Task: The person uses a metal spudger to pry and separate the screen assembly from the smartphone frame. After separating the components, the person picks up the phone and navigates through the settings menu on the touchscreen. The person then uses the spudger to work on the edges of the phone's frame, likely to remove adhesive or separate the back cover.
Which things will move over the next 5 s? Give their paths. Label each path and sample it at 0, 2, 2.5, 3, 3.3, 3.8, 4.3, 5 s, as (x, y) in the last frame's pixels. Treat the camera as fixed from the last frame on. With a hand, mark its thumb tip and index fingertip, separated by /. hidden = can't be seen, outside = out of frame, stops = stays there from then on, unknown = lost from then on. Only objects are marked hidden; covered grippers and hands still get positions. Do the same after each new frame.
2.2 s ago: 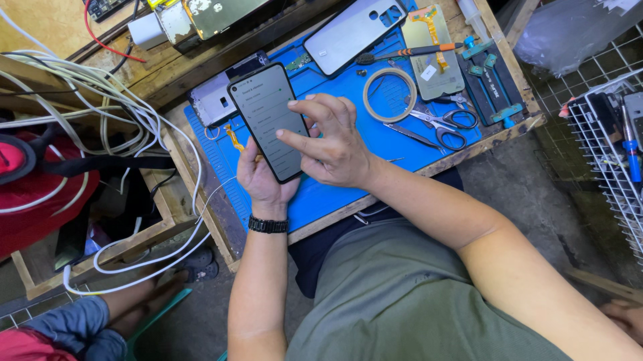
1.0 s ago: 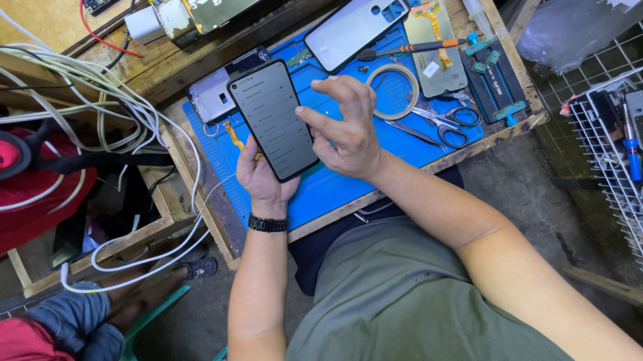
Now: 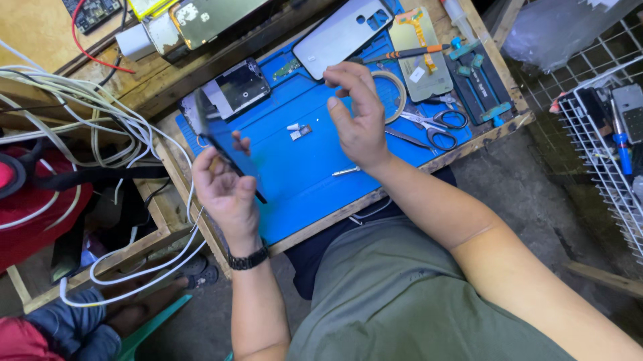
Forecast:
black touchscreen smartphone: (227, 150) (249, 132) (252, 135) (236, 133) (228, 136) (234, 137) (243, 130) (252, 136)
glossy red phone back cover: (217, 15) (218, 12) (225, 13) (221, 66) (219, 101) (239, 122) (252, 132) (257, 138)
left hand: (250, 181)/(216, 145) (257, 144)/(246, 103) (269, 151)/(248, 103) (250, 144)/(229, 108) (242, 142)/(222, 112) (253, 146)/(238, 116) (259, 151)/(240, 109) (269, 153)/(243, 108)
right hand: (330, 102)/(327, 78) (260, 20)/(252, 7) (253, 6)/outside unknown

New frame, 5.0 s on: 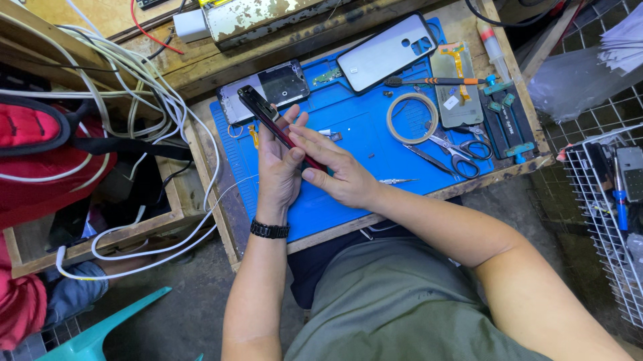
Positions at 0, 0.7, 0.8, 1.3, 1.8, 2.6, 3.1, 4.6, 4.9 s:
black touchscreen smartphone: (282, 133) (285, 134) (287, 137) (292, 137) (291, 137) (293, 137) (294, 136) (325, 179) (329, 181)
glossy red phone back cover: (286, 136) (289, 136) (291, 139) (300, 137) (300, 136) (301, 135) (300, 136) (322, 141) (318, 162)
left hand: (299, 152)/(276, 105) (304, 155)/(274, 106) (308, 160)/(281, 108) (312, 165)/(289, 109) (312, 168)/(288, 108) (311, 168)/(290, 109) (316, 169)/(292, 111) (321, 177)/(296, 143) (312, 175)/(303, 157)
right hand: (303, 177)/(291, 137) (314, 189)/(304, 142) (319, 182)/(306, 135) (326, 172)/(306, 138) (327, 172)/(310, 140) (330, 172)/(313, 143) (323, 185)/(309, 152) (344, 147)/(330, 135) (340, 167)/(327, 153)

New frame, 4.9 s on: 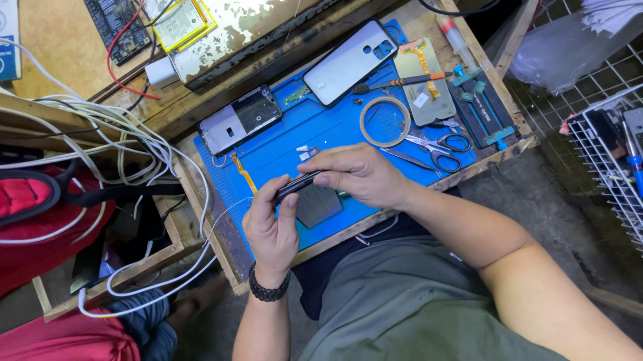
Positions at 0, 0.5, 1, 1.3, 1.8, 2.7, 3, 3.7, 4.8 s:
black touchscreen smartphone: (311, 198) (299, 203) (279, 216) (287, 220) (288, 225) (296, 228) (295, 227) (308, 220) (304, 196)
glossy red phone back cover: (298, 180) (297, 198) (277, 213) (286, 216) (286, 223) (296, 225) (294, 226) (308, 217) (306, 177)
left hand: (294, 194)/(284, 178) (291, 210)/(284, 201) (272, 227)/(264, 222) (278, 236)/(268, 228) (281, 233)/(275, 222) (292, 238)/(287, 227) (291, 234)/(286, 227) (306, 232)/(297, 218) (279, 217)/(276, 208)
right hand: (320, 182)/(306, 170) (319, 202)/(305, 187) (313, 208)/(293, 195) (313, 219)/(299, 208) (309, 224)/(296, 211) (319, 219)/(308, 212) (313, 225)/(301, 218) (325, 216)/(315, 210) (339, 187)/(321, 169)

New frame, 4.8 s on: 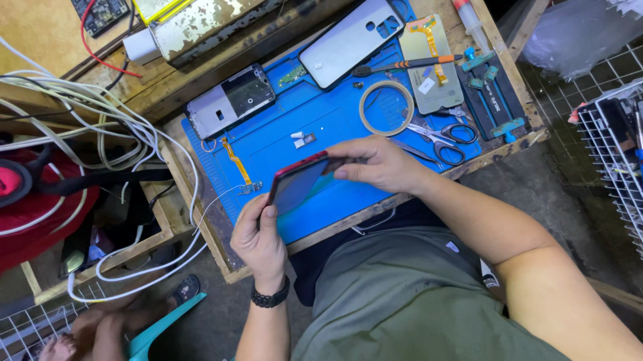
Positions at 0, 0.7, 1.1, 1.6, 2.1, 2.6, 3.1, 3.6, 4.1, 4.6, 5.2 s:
black touchscreen smartphone: (298, 185) (262, 211) (259, 222) (294, 214) (301, 214) (305, 211) (316, 208) (316, 208) (296, 218) (288, 224) (273, 218)
glossy red phone back cover: (300, 164) (259, 205) (252, 213) (292, 212) (299, 212) (303, 210) (315, 206) (315, 206) (295, 215) (287, 222) (273, 216)
left hand: (272, 205)/(269, 196) (266, 231)/(239, 207) (215, 253)/(206, 237) (269, 243)/(265, 230) (277, 235)/(275, 228) (290, 228)/(287, 216) (311, 218)/(307, 204) (312, 218)/(306, 208) (276, 239)/(272, 226) (284, 235)/(276, 222) (264, 233)/(256, 218)
right hand: (335, 175)/(317, 156) (293, 207)/(274, 192) (308, 201)/(292, 186) (328, 190)/(317, 181) (339, 196)/(327, 190) (338, 195)/(327, 191) (338, 202)/(325, 199) (335, 204)/(325, 199) (333, 201)/(322, 191) (310, 219)/(302, 209) (305, 213)/(290, 201)

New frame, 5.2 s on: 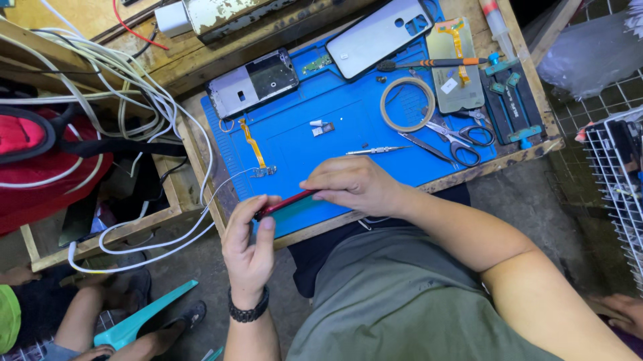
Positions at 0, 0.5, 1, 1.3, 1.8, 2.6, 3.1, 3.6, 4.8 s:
black touchscreen smartphone: (285, 203) (288, 213) (289, 210) (291, 206) (295, 186) (320, 194) (323, 168) (325, 182) (312, 186)
glossy red phone back cover: (285, 201) (288, 211) (289, 209) (291, 204) (288, 174) (320, 192) (322, 165) (324, 180) (312, 184)
left hand: (275, 216)/(269, 200) (292, 216)/(287, 206) (289, 215)/(285, 208) (288, 210)/(282, 203) (267, 203)/(262, 191) (314, 201)/(309, 194) (311, 187)/(306, 172) (316, 193)/(314, 181) (299, 200)/(293, 196)
right hand: (317, 200)/(303, 187) (308, 211)/(300, 201) (306, 211)/(297, 202) (315, 202)/(308, 190) (334, 178)/(327, 168) (339, 192)/(332, 182) (353, 154)/(347, 142) (337, 187)/(325, 178) (344, 180)/(325, 174)

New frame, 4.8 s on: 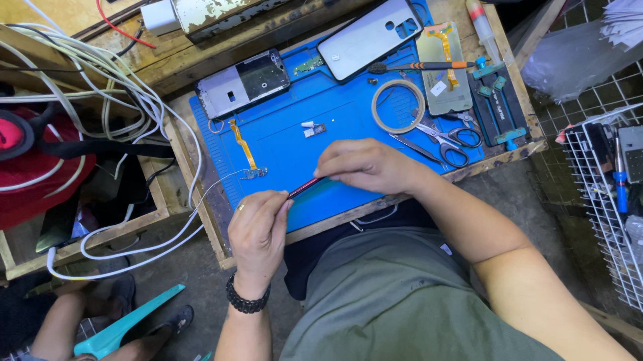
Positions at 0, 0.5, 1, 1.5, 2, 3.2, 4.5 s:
black touchscreen smartphone: (303, 188) (296, 192) (289, 121) (279, 93) (284, 95) (286, 96) (274, 102)
left hand: (291, 202)/(284, 197) (293, 200)/(286, 192) (258, 150)/(276, 134) (257, 116)/(263, 96) (254, 109)/(268, 88) (239, 127)/(278, 86) (221, 124)/(259, 85)
right hand: (336, 182)/(317, 176) (327, 190)/(304, 186) (319, 112)/(307, 99) (305, 100)/(298, 70) (310, 113)/(307, 73) (306, 139)/(304, 69) (319, 141)/(303, 83)

